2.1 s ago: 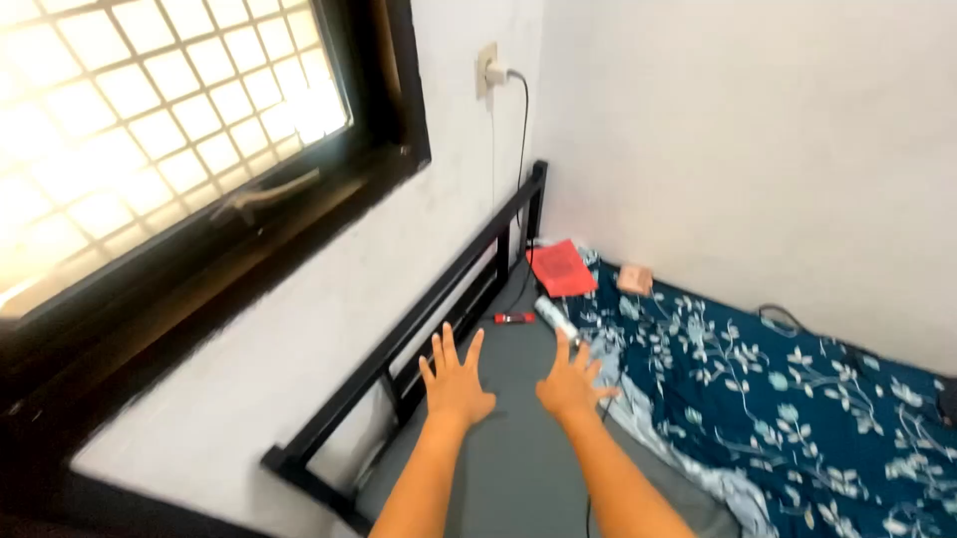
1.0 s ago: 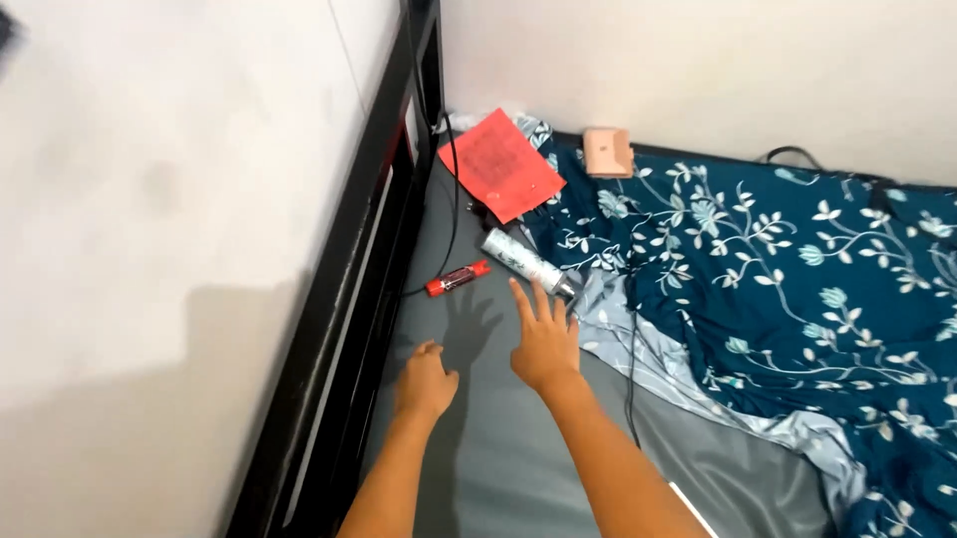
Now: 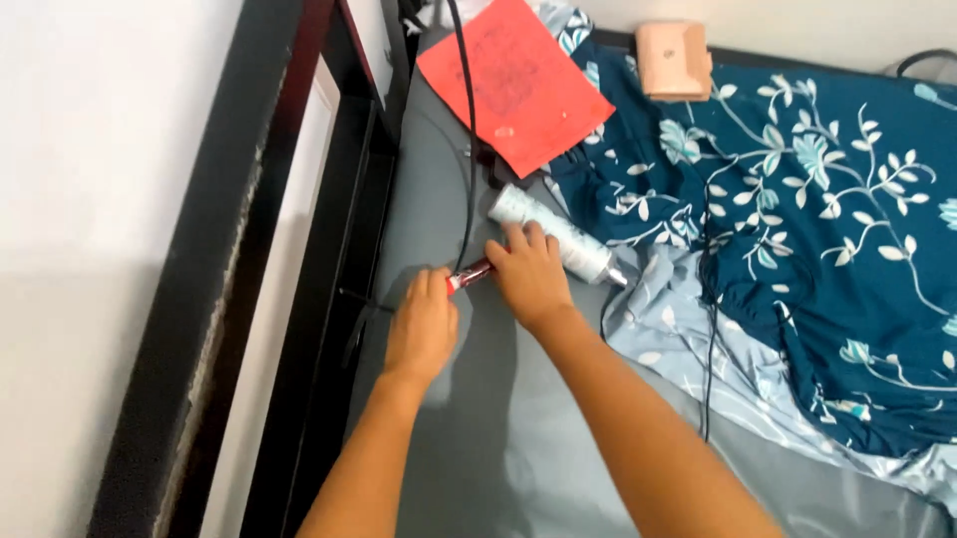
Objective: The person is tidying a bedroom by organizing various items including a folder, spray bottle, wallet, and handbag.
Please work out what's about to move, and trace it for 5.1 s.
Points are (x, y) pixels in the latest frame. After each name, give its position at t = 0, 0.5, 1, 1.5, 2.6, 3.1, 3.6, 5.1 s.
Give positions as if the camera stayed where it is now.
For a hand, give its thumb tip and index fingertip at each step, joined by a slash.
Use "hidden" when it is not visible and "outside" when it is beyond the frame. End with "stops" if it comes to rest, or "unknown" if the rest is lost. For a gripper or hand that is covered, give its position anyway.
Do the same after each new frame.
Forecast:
small red cosmetic tube: (471, 275) (508, 300) (497, 277) (521, 286) (561, 243) (566, 243) (573, 238) (486, 275)
left hand: (449, 301)/(443, 277) (482, 258)/(485, 283) (535, 277)/(524, 279) (538, 294)/(522, 279) (548, 236)/(549, 230) (554, 244)/(549, 231) (563, 254)/(553, 244) (500, 278)/(498, 265)
right hand: (491, 272)/(492, 254) (507, 328)/(532, 320) (546, 315)/(547, 313) (566, 265)/(574, 248) (608, 227)/(614, 277) (596, 245)/(608, 255) (576, 256)/(602, 241) (581, 300)/(609, 270)

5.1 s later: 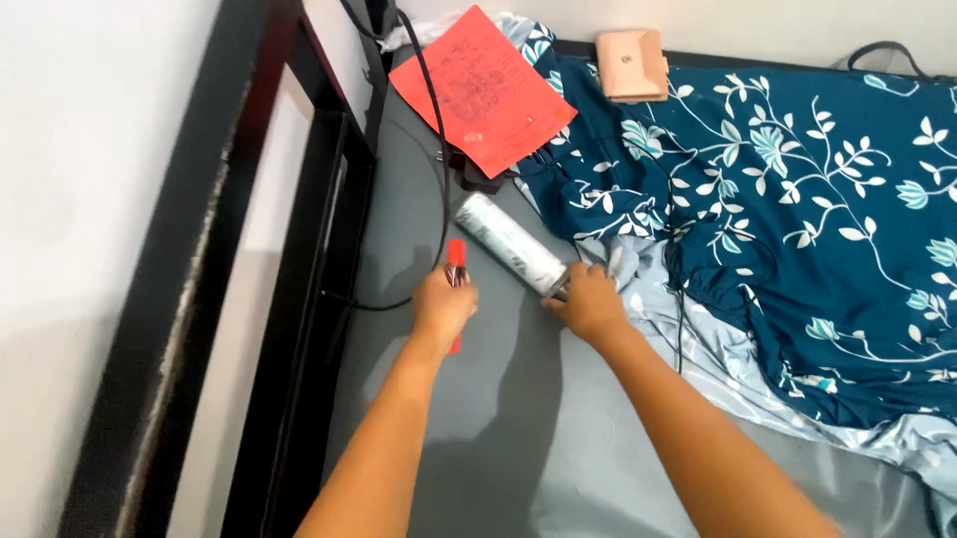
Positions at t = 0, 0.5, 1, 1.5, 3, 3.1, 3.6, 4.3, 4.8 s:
small red cosmetic tube: (456, 287) (486, 296) (470, 253) (474, 227) hidden hidden hidden hidden hidden
floral-patterned spray bottle: (513, 247) (501, 242) (447, 201) (495, 234) hidden hidden hidden hidden hidden
left hand: (468, 289)/(466, 277) (482, 303)/(489, 292) (489, 242)/(479, 239) (501, 231)/(455, 181) unknown
right hand: (547, 306)/(573, 276) (517, 264)/(545, 278) (547, 165)/(536, 175) (524, 201)/(507, 219) unknown

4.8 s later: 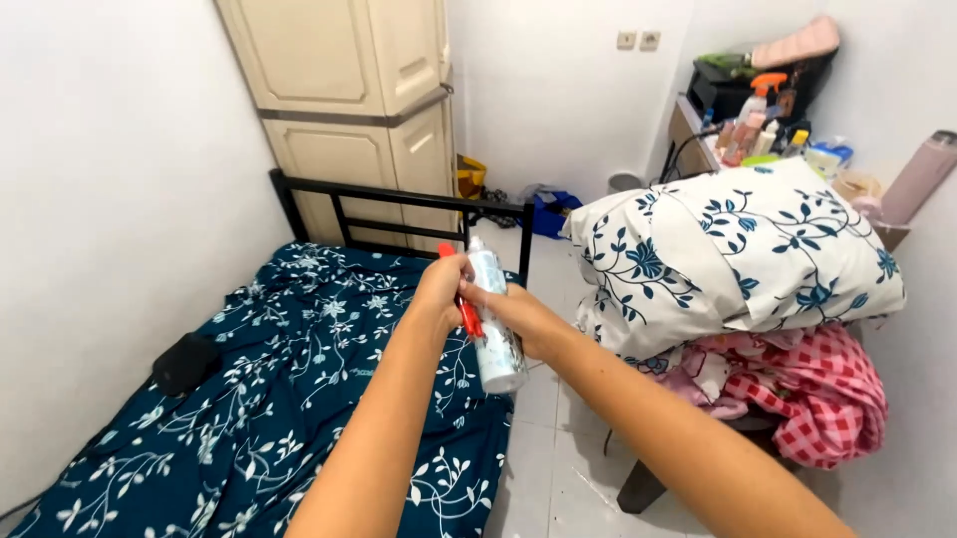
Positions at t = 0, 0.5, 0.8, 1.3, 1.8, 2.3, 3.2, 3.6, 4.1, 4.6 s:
small red cosmetic tube: (464, 299) (507, 226) (524, 191) (555, 150) (593, 130) (637, 138) (715, 113) (729, 134) (755, 114) (764, 82)
floral-patterned spray bottle: (492, 318) (528, 226) (545, 184) (574, 135) (607, 120) (646, 129) (712, 120) (724, 121) (761, 98) (779, 83)
left hand: (470, 268)/(464, 270) (518, 196)/(518, 198) (540, 163)/(534, 162) (572, 127)/(571, 130) (608, 112)/(608, 116) (653, 125)/(654, 128) (739, 107)/(742, 113) (755, 127)/(754, 133) (781, 105)/(785, 111) (787, 77)/(795, 81)
right hand: (460, 286)/(463, 303) (509, 193)/(508, 210) (530, 159)/(531, 176) (563, 119)/(562, 128) (599, 106)/(600, 113) (642, 114)/(642, 122) (715, 109)/(725, 113) (726, 112)/(730, 115) (760, 89)/(765, 94) (774, 77)/(783, 80)

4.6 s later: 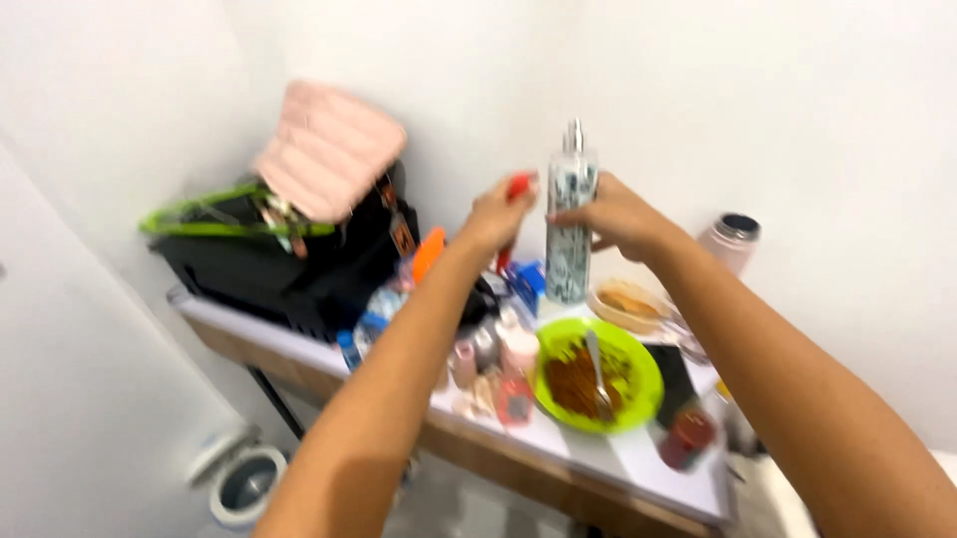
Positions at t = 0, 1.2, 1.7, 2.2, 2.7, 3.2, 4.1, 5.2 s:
small red cosmetic tube: (510, 224) (484, 286) (492, 286) (493, 307) (493, 328) (493, 351) hidden hidden
floral-patterned spray bottle: (570, 221) (497, 271) (506, 270) (499, 279) (504, 277) (527, 310) (541, 243) hidden
left hand: (534, 186)/(531, 176) (483, 296)/(487, 289) (487, 292)/(489, 283) (491, 293)/(492, 285) (500, 298)/(500, 294) (512, 320)/(513, 304) (889, 291)/(930, 241) unknown
right hand: (549, 215)/(551, 202) (498, 293)/(511, 256) (506, 293)/(517, 257) (514, 300)/(522, 269) (506, 296)/(518, 272) (529, 340)/(564, 305) (836, 330)/(906, 319) unknown

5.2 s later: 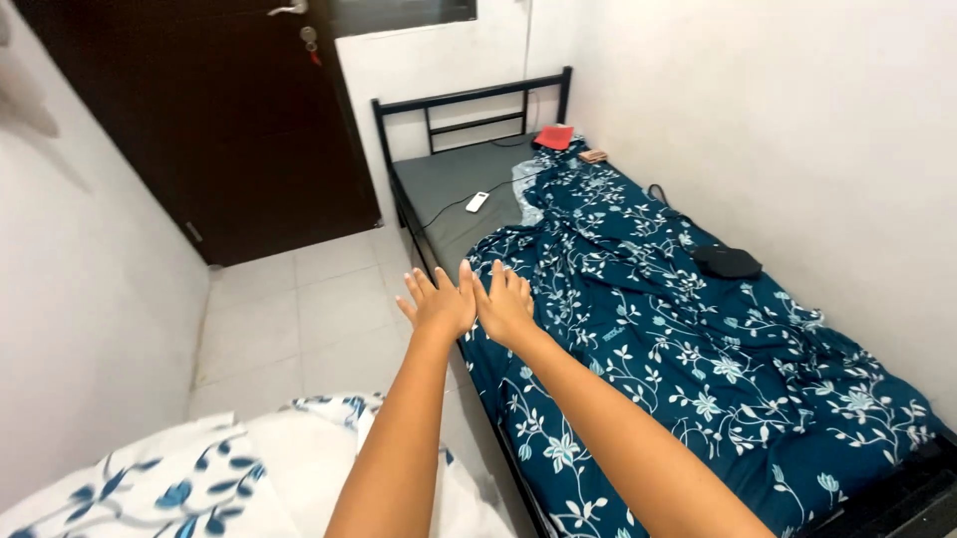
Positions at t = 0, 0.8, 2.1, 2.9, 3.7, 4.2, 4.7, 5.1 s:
left hand: (466, 266)/(435, 269) (450, 257)/(406, 218) (367, 243)/(322, 218) (382, 191)/(374, 195) (386, 159)/(390, 131) (409, 166)/(419, 147) (429, 158)/(437, 148) (442, 176)/(462, 166)
right hand: (471, 281)/(499, 260) (451, 223)/(464, 202) (465, 197)/(478, 179) (490, 190)/(491, 180) (484, 188)/(485, 185) (478, 183)/(486, 174) (478, 200)/(490, 199) (479, 204)/(495, 196)

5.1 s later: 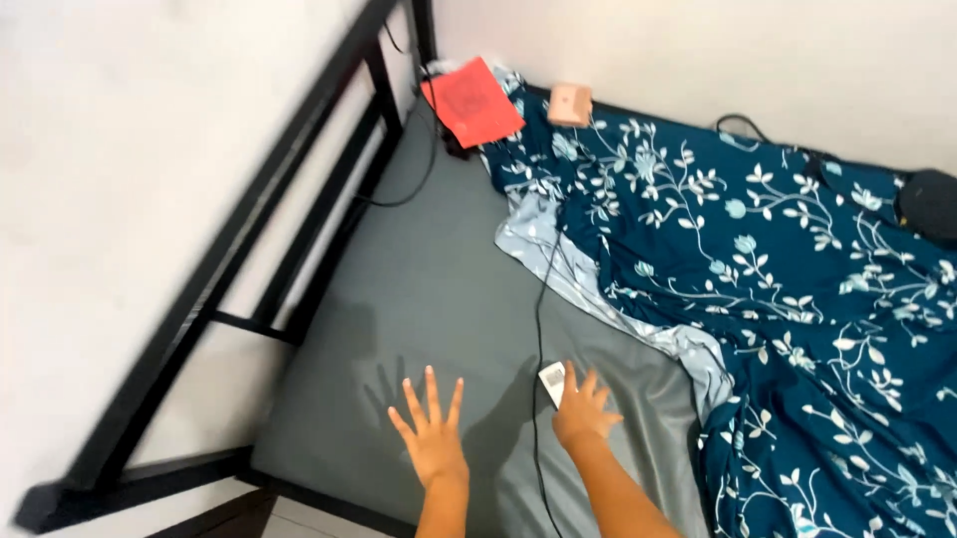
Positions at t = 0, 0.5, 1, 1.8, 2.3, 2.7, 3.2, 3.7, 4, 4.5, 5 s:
white remote control: (558, 389) (547, 378) (473, 286) outside hidden hidden hidden hidden hidden hidden hidden
left hand: (436, 448)/(457, 375) (451, 446)/(461, 378) (479, 421)/(460, 361) unknown
right hand: (565, 417)/(574, 365) (543, 409)/(564, 378) (470, 323)/(494, 293) outside unknown

